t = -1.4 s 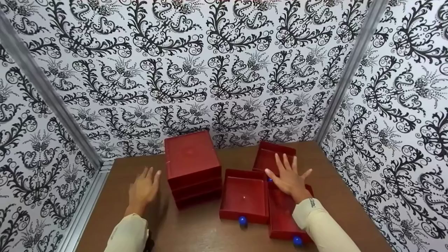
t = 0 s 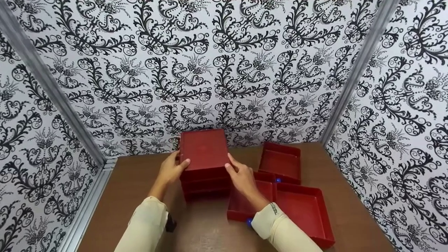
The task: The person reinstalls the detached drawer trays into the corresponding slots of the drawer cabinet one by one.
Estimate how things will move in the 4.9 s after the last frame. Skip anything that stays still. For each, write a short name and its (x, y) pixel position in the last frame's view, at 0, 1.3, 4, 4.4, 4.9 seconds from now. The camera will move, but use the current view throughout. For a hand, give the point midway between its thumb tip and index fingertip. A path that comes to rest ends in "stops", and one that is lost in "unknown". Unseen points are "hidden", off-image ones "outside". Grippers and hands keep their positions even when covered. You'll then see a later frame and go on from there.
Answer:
red drawer tray with blue knob: (249, 200) (252, 198) (212, 230) (209, 225) (208, 216)
right hand: (228, 160) (258, 222) outside outside (217, 246)

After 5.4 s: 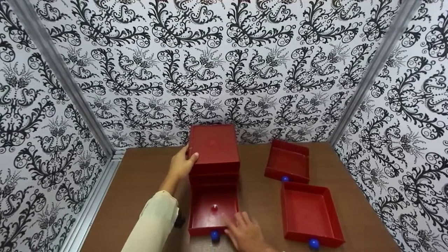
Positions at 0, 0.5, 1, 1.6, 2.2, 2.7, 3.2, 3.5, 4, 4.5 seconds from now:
red drawer tray with blue knob: (214, 207) (213, 206) (214, 204) (214, 201) (214, 195) (214, 195) (214, 194) (214, 194) (213, 190) (213, 190)
right hand: (225, 224) (234, 229) (235, 221) (237, 211) (237, 198) (223, 198) (216, 205) (218, 204) (217, 198) (217, 195)

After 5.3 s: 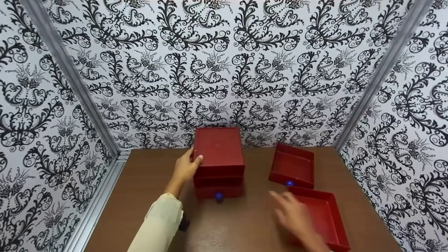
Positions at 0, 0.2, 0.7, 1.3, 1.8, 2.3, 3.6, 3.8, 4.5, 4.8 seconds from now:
red drawer tray with blue knob: (320, 218) (320, 218) (311, 215) (308, 212) (298, 211) (276, 211) (222, 215) (221, 212) (218, 203) (218, 200)
right hand: (275, 203) (311, 211) (332, 241) (330, 243) (320, 241) (297, 243) (247, 243) (246, 239) (238, 227) (239, 221)

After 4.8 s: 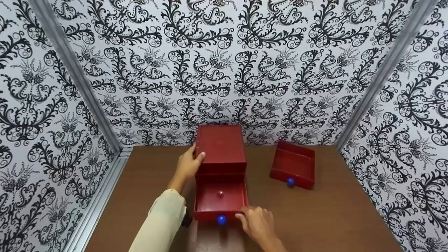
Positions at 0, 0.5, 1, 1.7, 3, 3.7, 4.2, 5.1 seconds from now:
red drawer tray with blue knob: (221, 197) (220, 194) (220, 193) (221, 191) (220, 185) (221, 184) (221, 181) (220, 180)
right hand: (241, 218) (235, 209) (238, 213) (238, 206) (237, 189) (218, 193) (219, 189) (242, 188)

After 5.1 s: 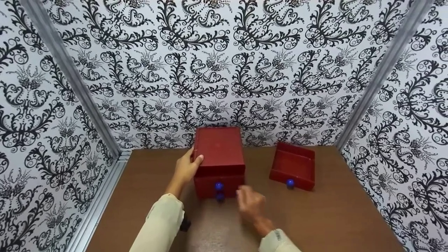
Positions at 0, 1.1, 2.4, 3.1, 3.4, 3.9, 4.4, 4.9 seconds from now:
red drawer tray with blue knob: (293, 166) (292, 168) (275, 186) (255, 203) (233, 208) (223, 200) (219, 194) (217, 190)
right hand: (242, 191) (302, 187) (298, 203) (279, 224) (256, 229) (244, 222) (238, 215) (232, 206)

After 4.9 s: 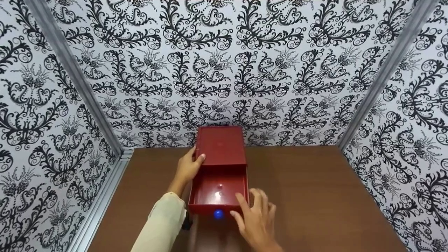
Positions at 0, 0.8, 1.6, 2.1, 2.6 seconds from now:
red drawer tray with blue knob: (220, 189) (220, 187) (220, 181) (220, 177) (221, 176)
right hand: (235, 205) (239, 202) (239, 189) (238, 178) (220, 185)

